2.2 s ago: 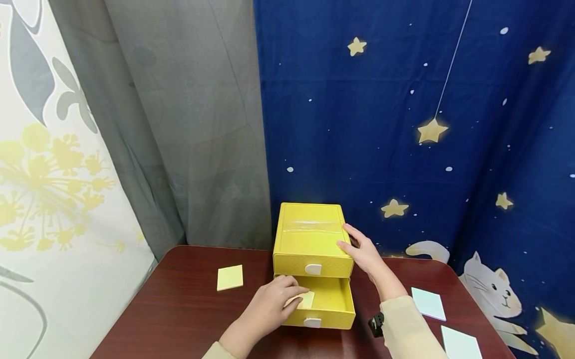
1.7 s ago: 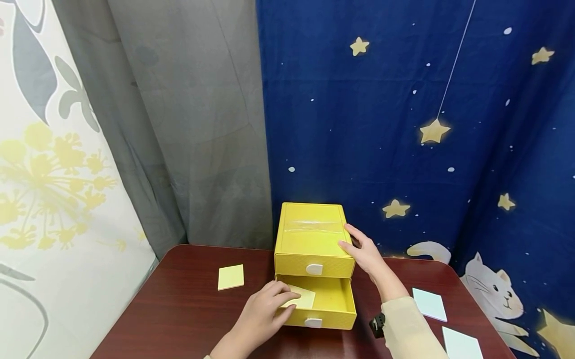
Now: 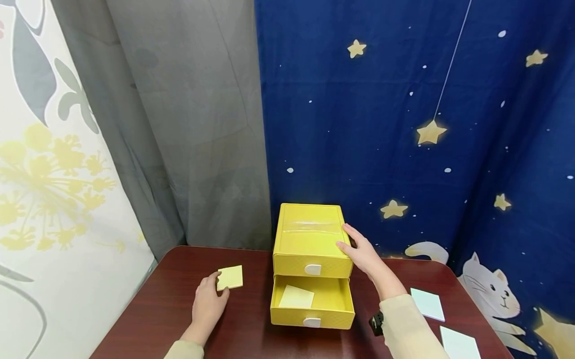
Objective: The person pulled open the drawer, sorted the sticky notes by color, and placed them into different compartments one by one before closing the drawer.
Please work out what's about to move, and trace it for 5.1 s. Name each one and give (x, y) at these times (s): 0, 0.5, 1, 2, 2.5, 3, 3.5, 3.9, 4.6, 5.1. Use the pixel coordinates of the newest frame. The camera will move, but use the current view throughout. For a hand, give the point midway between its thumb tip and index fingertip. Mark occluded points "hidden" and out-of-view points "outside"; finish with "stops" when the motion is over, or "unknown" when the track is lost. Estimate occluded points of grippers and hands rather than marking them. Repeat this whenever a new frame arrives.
left hand: (217, 282) (220, 280) (229, 288) (217, 291) (216, 298) (216, 300) (217, 296) (212, 290) (216, 281) (219, 277)

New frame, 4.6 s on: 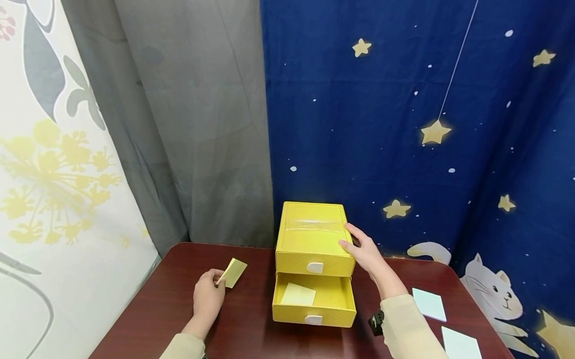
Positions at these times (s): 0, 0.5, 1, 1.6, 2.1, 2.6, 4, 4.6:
yellow sticky note pad: (232, 273) (234, 268) (240, 266) (248, 271) (254, 272) (258, 275) (288, 291) (298, 290)
left hand: (218, 278) (222, 273) (226, 276) (231, 280) (235, 282) (242, 285) (270, 295) (281, 294)

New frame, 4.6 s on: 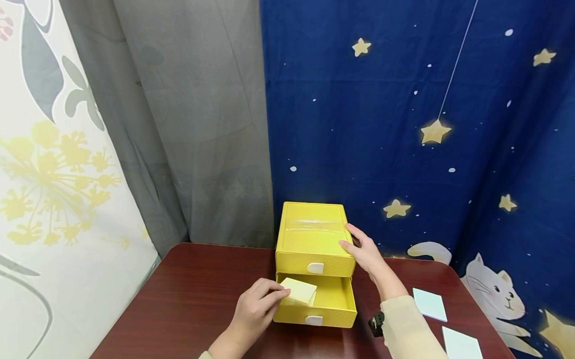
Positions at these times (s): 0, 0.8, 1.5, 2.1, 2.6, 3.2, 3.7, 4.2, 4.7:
yellow sticky note pad: (298, 290) (318, 291) (325, 293) (324, 295) (324, 296) (318, 297) (315, 290) stops
left hand: (281, 294) (301, 293) (313, 295) (312, 294) (311, 297) (310, 294) (304, 303) (296, 310) (290, 312)

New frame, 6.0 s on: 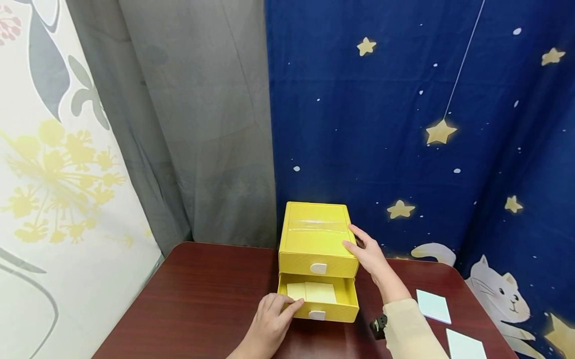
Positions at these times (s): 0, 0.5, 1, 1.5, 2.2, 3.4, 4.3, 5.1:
yellow drawer with white handle: (317, 300) (317, 295) (317, 292) (316, 289) (317, 288) stops
left hand: (293, 307) (294, 299) (296, 293) (295, 288) (292, 294) (293, 295) (295, 295) (283, 232)

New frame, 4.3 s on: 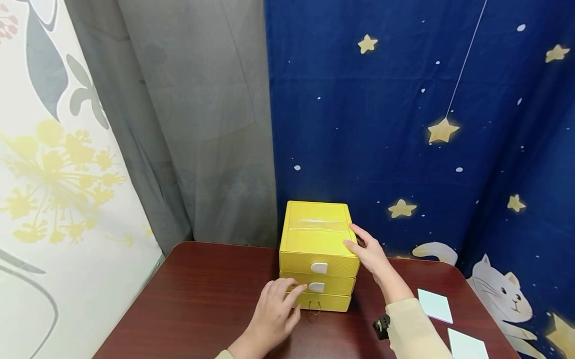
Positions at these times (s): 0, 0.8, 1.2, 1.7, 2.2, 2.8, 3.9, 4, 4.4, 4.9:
left hand: (296, 295) (283, 232) (290, 227) (291, 233) stops
right hand: (343, 232) (351, 231) (362, 252) (343, 305) (319, 324) (309, 323) (310, 331) (310, 330) (312, 331) (313, 339)

